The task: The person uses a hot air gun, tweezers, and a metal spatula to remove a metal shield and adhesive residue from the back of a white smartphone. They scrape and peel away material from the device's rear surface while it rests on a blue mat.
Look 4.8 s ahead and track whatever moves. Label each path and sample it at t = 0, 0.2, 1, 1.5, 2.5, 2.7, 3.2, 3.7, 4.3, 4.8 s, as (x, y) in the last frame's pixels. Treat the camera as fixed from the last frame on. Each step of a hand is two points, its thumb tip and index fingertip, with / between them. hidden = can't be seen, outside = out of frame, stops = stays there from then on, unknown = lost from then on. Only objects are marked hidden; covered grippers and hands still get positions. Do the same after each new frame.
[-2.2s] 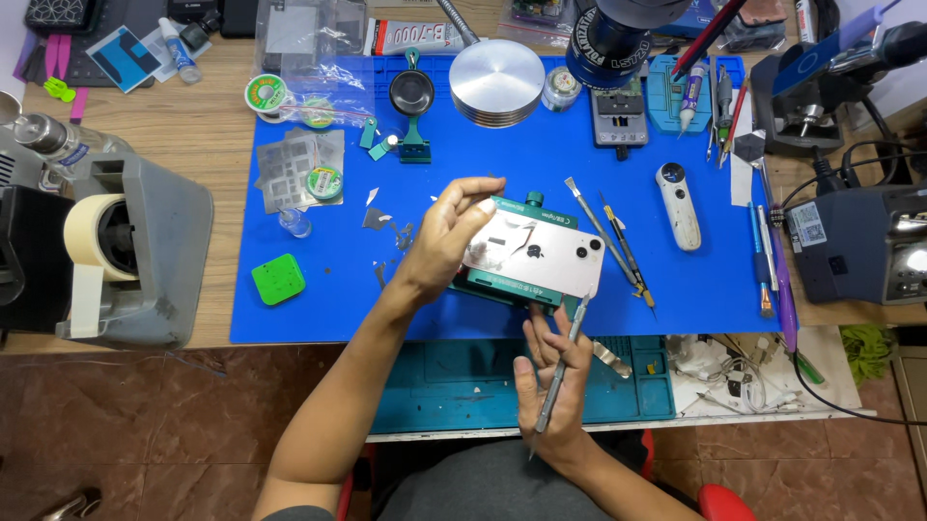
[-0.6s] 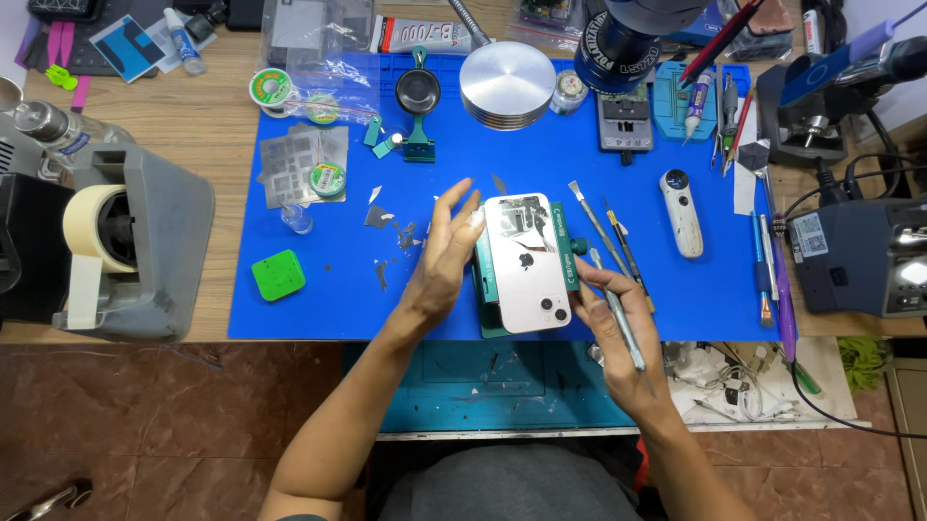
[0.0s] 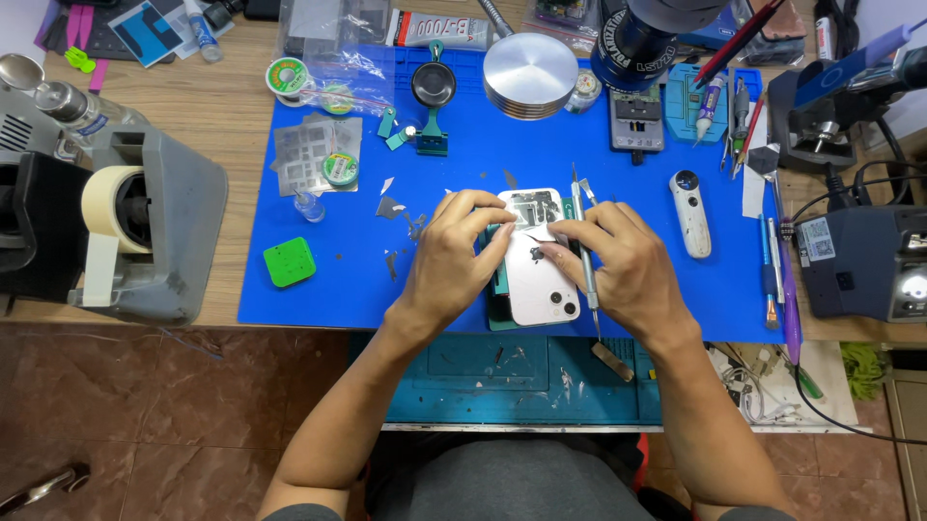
silver metal scalpel: (587, 258) (586, 254) (588, 250) (588, 250) (589, 243) (587, 239) (587, 236) (585, 232) (597, 242) (598, 243)
left hand: (510, 226)/(512, 223) (509, 228)/(512, 225) (509, 229)/(512, 229) (508, 230)/(512, 230) (509, 230)/(511, 228) (508, 228)/(511, 228) (506, 226)/(512, 223) (529, 222)/(523, 215) (532, 222)/(532, 220) (531, 223)/(532, 219)
right hand: (548, 245)/(552, 229) (553, 239)/(555, 230) (555, 230)/(554, 230) (553, 228)/(553, 228) (550, 220)/(553, 223) (549, 215)/(553, 221) (549, 209)/(553, 219) (546, 205)/(550, 213) (545, 229)/(558, 223) (556, 219)/(559, 219)

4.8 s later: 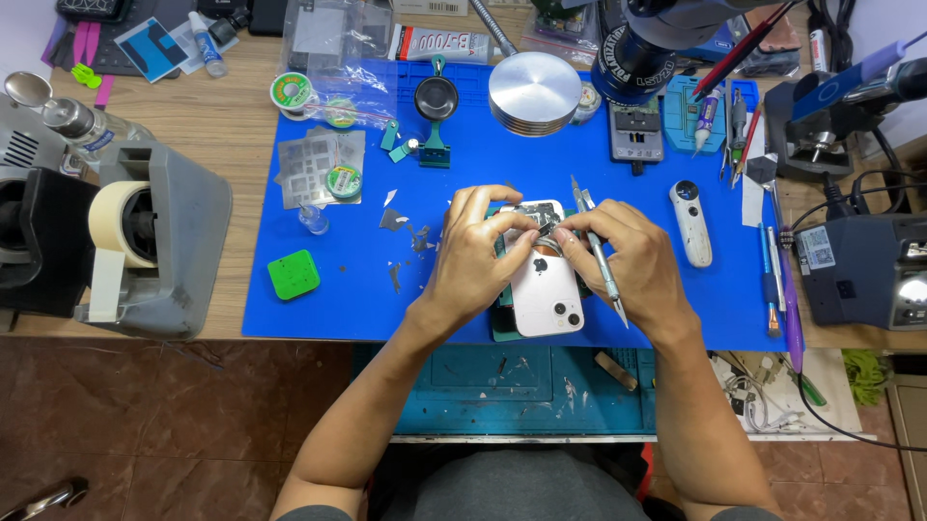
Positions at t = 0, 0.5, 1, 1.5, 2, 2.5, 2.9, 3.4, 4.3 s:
silver metal scalpel: (600, 255) (594, 243) (593, 246) (625, 236) (649, 220) (679, 256) stops
right hand: (558, 231)/(561, 231) (557, 229)/(555, 218) (557, 232)/(556, 222) (597, 211)/(587, 197) (641, 228)/(663, 220) (557, 237)/(559, 230) (551, 241)/(554, 231) (541, 235)/(552, 231) (555, 232)/(551, 226)

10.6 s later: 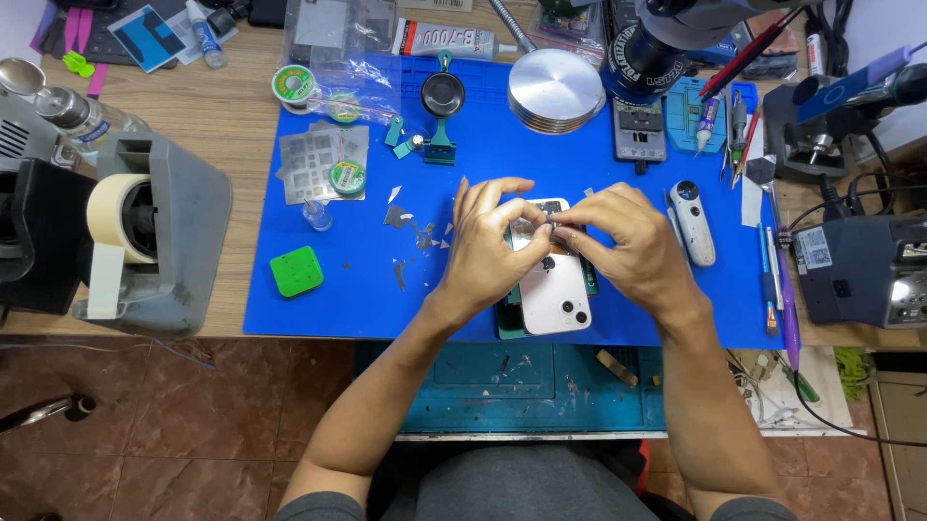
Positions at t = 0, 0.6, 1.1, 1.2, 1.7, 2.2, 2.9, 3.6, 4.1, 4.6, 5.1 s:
small clear dropper bottle: (317, 214) (317, 214) (317, 214) (317, 214) (317, 214) (317, 214) (317, 214) (317, 214) (374, 222) (446, 232) (626, 228)
left hand: (547, 231)/(543, 230) (542, 230)/(543, 226) (539, 233)/(543, 223) (539, 234)/(543, 224) (536, 227)/(541, 220) (539, 229)/(543, 221) (542, 226)/(544, 222) (529, 228)/(530, 223) (366, 208)/(316, 204) (458, 242)/(435, 218) (535, 218)/(533, 216)
right hand: (559, 227)/(555, 221) (558, 221)/(553, 218) (554, 224)/(543, 212) (554, 223)/(543, 213) (602, 198)/(592, 193) (704, 233)/(724, 234) (775, 224)/(763, 259) (605, 182)/(615, 182) (701, 193)/(715, 223) (637, 264)/(641, 251) (630, 239)/(622, 212)

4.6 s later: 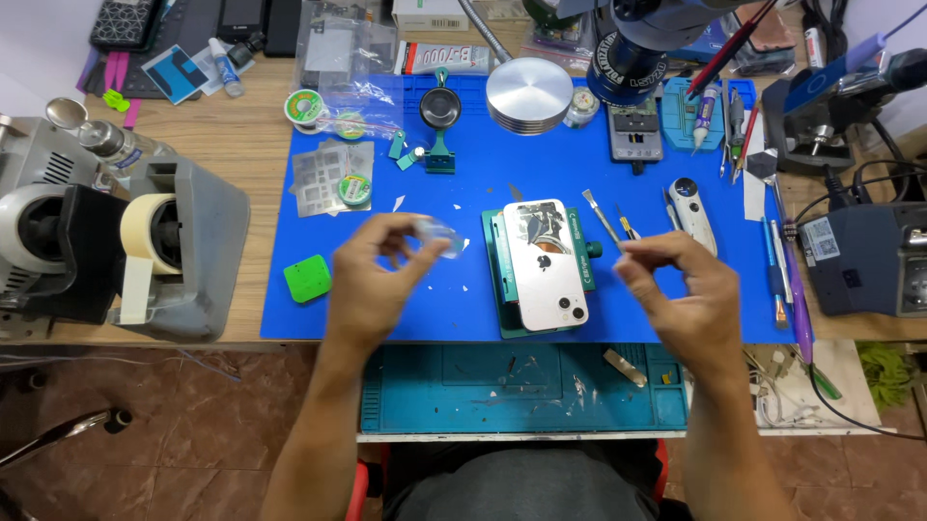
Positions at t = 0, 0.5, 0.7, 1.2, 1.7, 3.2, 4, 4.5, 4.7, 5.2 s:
small clear dropper bottle: (439, 237) (610, 226) (592, 222) (591, 229) (608, 221) (691, 176) (715, 171) stops
left hand: (448, 245)/(427, 224) (522, 220)/(522, 219) (528, 231)/(526, 229) (535, 233)/(540, 221) (534, 231)/(543, 213) (534, 234)/(547, 213) (537, 225)/(546, 212) (514, 211)/(525, 191) (461, 215)/(475, 192) (383, 264)/(393, 247)
right hand: (621, 259)/(624, 247) (611, 236)/(605, 211) (584, 231)/(582, 211) (578, 235)/(576, 212) (598, 238)/(604, 200) (675, 185)/(700, 165) (687, 229)/(685, 219) (641, 236)/(645, 239) (642, 237)/(646, 241) (644, 233)/(650, 234)

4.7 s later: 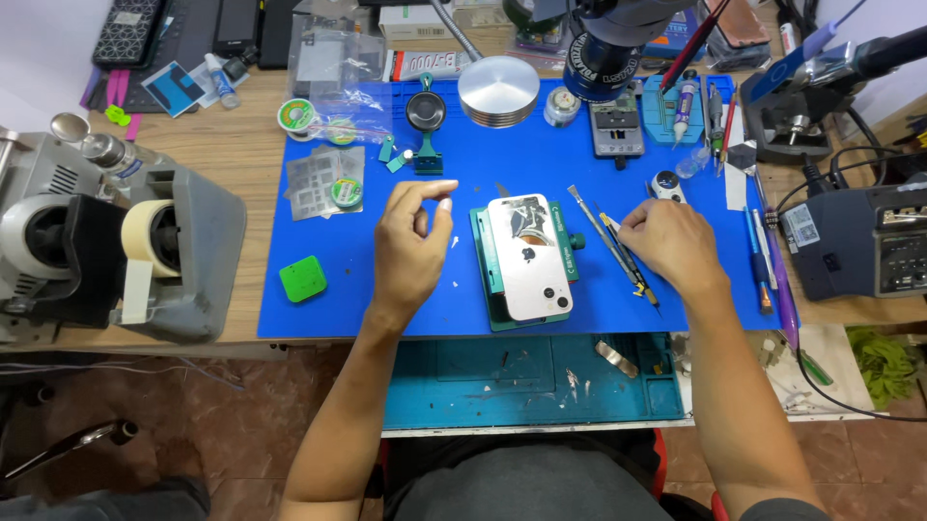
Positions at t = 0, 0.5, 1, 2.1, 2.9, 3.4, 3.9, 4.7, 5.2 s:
black and gold craft knife: (629, 260) (629, 260) (629, 260) (621, 261) (635, 253) (714, 218) (622, 230) (619, 217) hidden
left hand: (444, 208)/(457, 185) (370, 256)/(379, 239) (448, 292)/(440, 263) (528, 229)/(513, 217) (532, 227)/(525, 213) (518, 222)/(525, 212) stops
right hand: (624, 228)/(629, 232) (624, 223)/(631, 224) (464, 295)/(459, 286) (635, 282)/(638, 266) (653, 276)/(655, 264) (689, 231)/(697, 220) (576, 219)/(587, 217) (631, 218)/(614, 207) (565, 231)/(558, 224)

